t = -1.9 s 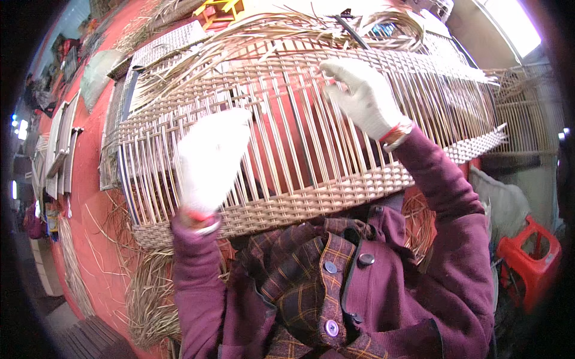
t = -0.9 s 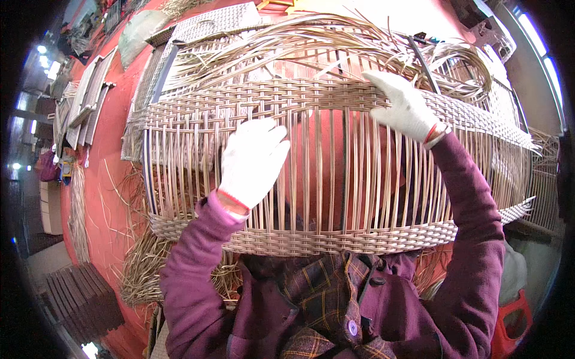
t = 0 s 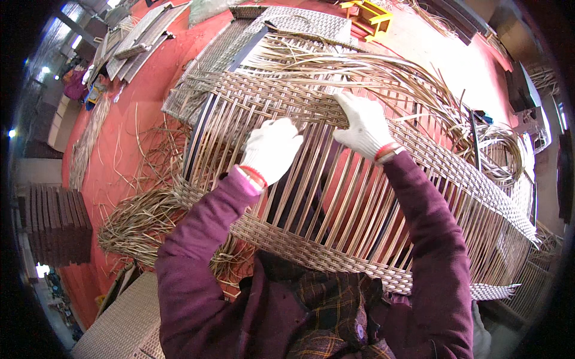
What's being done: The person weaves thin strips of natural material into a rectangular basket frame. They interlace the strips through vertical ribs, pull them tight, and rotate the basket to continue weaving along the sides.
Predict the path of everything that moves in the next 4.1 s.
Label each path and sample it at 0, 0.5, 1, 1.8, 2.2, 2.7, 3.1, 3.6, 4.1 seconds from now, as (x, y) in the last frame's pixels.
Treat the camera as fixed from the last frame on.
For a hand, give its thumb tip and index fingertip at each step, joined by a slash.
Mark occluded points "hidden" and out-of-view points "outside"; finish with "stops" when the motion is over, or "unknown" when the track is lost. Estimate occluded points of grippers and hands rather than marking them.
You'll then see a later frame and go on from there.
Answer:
woven rectangular basket frame: (350, 197) (349, 196) (348, 179) (347, 199) (375, 209) (392, 211) (392, 212) (339, 188) (316, 192)
left hand: (297, 139)/(291, 135) (282, 108)/(282, 102) (255, 103)/(251, 104) (235, 226)/(225, 187) (221, 226)/(217, 192) (262, 228)/(267, 198) (318, 247)/(325, 226) (304, 239)/(298, 219) (185, 175)/(188, 165)
right hand: (339, 128)/(338, 95) (341, 124)/(335, 94) (297, 118)/(293, 86) (290, 267)/(282, 236) (281, 253)/(277, 229) (352, 280)/(361, 258) (451, 200)/(449, 200) (435, 190)/(434, 182) outside/(242, 358)

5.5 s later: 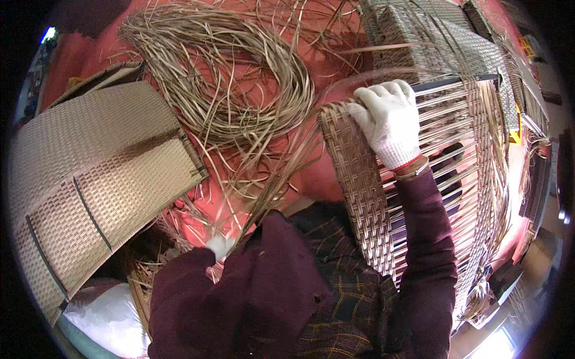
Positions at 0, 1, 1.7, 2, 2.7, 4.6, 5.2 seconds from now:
woven rectangular basket frame: (440, 197) (445, 210) (432, 202) (424, 212) (444, 210) (445, 201) (449, 209)
thin tan weaving strips: (279, 184) (377, 47) (373, 14) (443, 15) (287, 51) hidden hidden
left hand: (226, 249)/(228, 243) (356, 56)/(356, 70) outside/(348, 6) outside (299, 72)/(295, 71) (215, 230)/(211, 228) (298, 105)/(293, 105)
right hand: (350, 105)/(362, 100) (349, 107)/(363, 108) (344, 106)/(354, 103) (342, 109)/(353, 107) (348, 106)/(357, 100) stops

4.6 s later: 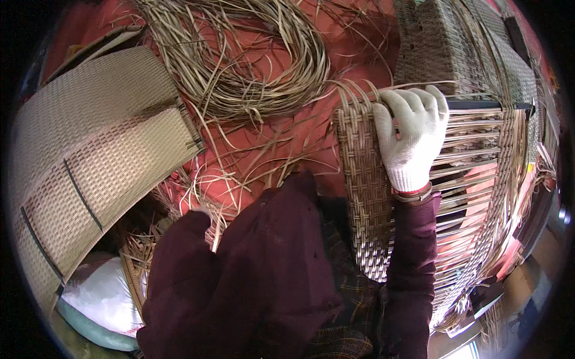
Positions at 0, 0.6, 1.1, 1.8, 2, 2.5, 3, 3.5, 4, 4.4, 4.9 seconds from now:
woven rectangular basket frame: (447, 211) (459, 221) (461, 223) (461, 235) (462, 249) (445, 295) stops
thin tan weaving strips: hidden hidden (302, 54) (285, 33) (290, 27) (461, 175) (476, 197) (525, 217) (459, 292) (505, 174) (478, 201)
left hand: (209, 202)/(205, 199) (311, 82)/(305, 81) (297, 69)/(291, 65) (283, 49)/(282, 49) (292, 40)/(297, 41) (409, 116)/(393, 107) outside (512, 38)/(502, 21) (470, 294)/(472, 275) (533, 93)/(526, 80) (446, 294)/(450, 290)
right hand: (379, 104)/(386, 97) (377, 104)/(385, 96) (376, 104)/(386, 97) (375, 102)/(384, 97) (381, 103)/(388, 89) (479, 226)/(487, 221) (464, 310)/(464, 308) (454, 307)/(449, 305) (455, 302)/(460, 294) (405, 353)/(406, 353) (423, 345)/(425, 343)

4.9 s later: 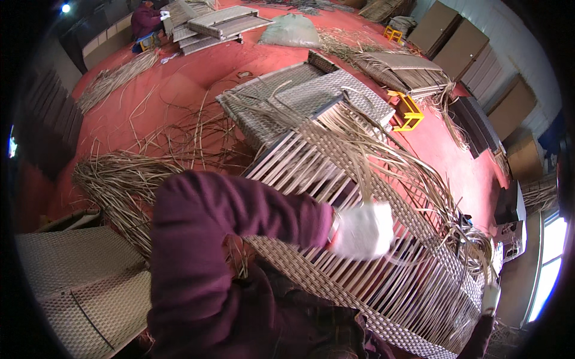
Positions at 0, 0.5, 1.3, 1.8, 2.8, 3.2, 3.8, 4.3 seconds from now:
thin tan weaving strips: (364, 180) (286, 102) (285, 155) (298, 151) (309, 184) (301, 161) (239, 150) (220, 140)
left hand: (370, 233)/(369, 228) (233, 98)/(234, 95) (199, 89)/(208, 98) (270, 130)/(275, 125) (297, 176)/(306, 166) (277, 155)/(278, 140) (124, 167)/(123, 171) (138, 166)/(138, 157)
right hand: (487, 286)/(488, 283) (342, 97)/(342, 98) (371, 203)/(367, 209) (318, 182)/(310, 189) (316, 201)/(315, 197) (318, 197)/(311, 197) (362, 145)/(353, 146) (302, 167)/(294, 167)

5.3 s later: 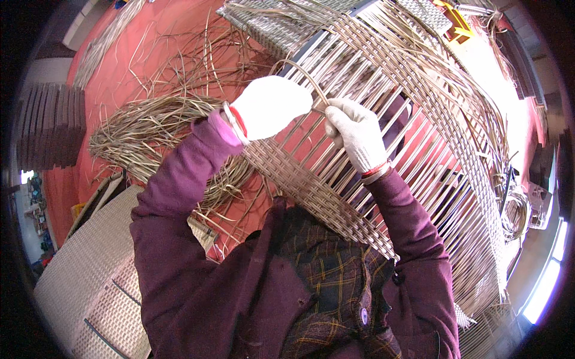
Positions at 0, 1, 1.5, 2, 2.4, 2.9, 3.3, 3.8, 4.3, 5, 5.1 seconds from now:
thin tan weaving strips: (310, 81) (310, 114) (305, 106) (308, 106) (262, 82) (248, 84) (269, 77) (285, 79) (296, 69) (304, 89) (305, 88)
left hand: (301, 108)/(312, 100) (299, 113)/(300, 111) (292, 109)/(298, 96) (300, 111)/(303, 102) (246, 88)/(253, 82) (240, 88)/(241, 85) (258, 83)/(258, 79) (277, 84)/(281, 77) (285, 59)/(292, 48) (302, 84)/(306, 78) (303, 84)/(310, 76)
right hand: (329, 110)/(320, 108) (317, 117)/(312, 117) (317, 109)/(312, 116) (310, 113)/(308, 118) (289, 91)/(285, 89) (285, 83)/(288, 83) (287, 71)/(292, 83) (289, 74)/(290, 83) (302, 76)/(299, 85) (305, 96)/(310, 109) (311, 94)/(314, 109)

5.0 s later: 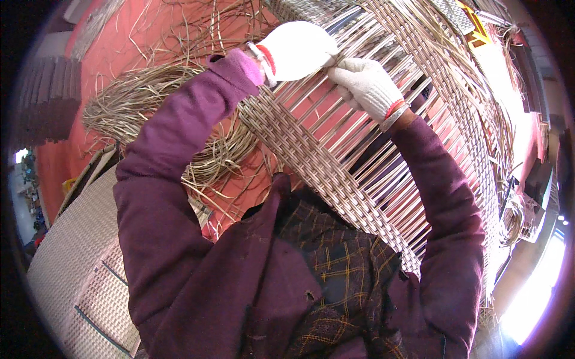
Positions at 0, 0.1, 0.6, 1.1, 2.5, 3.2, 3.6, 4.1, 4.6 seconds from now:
thin tan weaving strips: (331, 65) (334, 64) (351, 90) (370, 108) (357, 121) (379, 143) (387, 153) (403, 169) (409, 186)
left hand: (329, 59)/(333, 54) (333, 59)/(340, 52) (342, 87)/(341, 82) (358, 110)/(371, 102) (388, 170)/(385, 165) (410, 188)/(414, 184) (412, 196)/(416, 193) (418, 214)/(422, 211) (420, 226)/(426, 222)
right hand: (333, 72)/(335, 87) (340, 71)/(342, 87) (356, 97)/(350, 103) (389, 117)/(378, 114) (394, 183)/(387, 176) (412, 196)/(406, 201) (426, 208)/(421, 195) (431, 221)/(425, 215) (433, 235)/(426, 232)

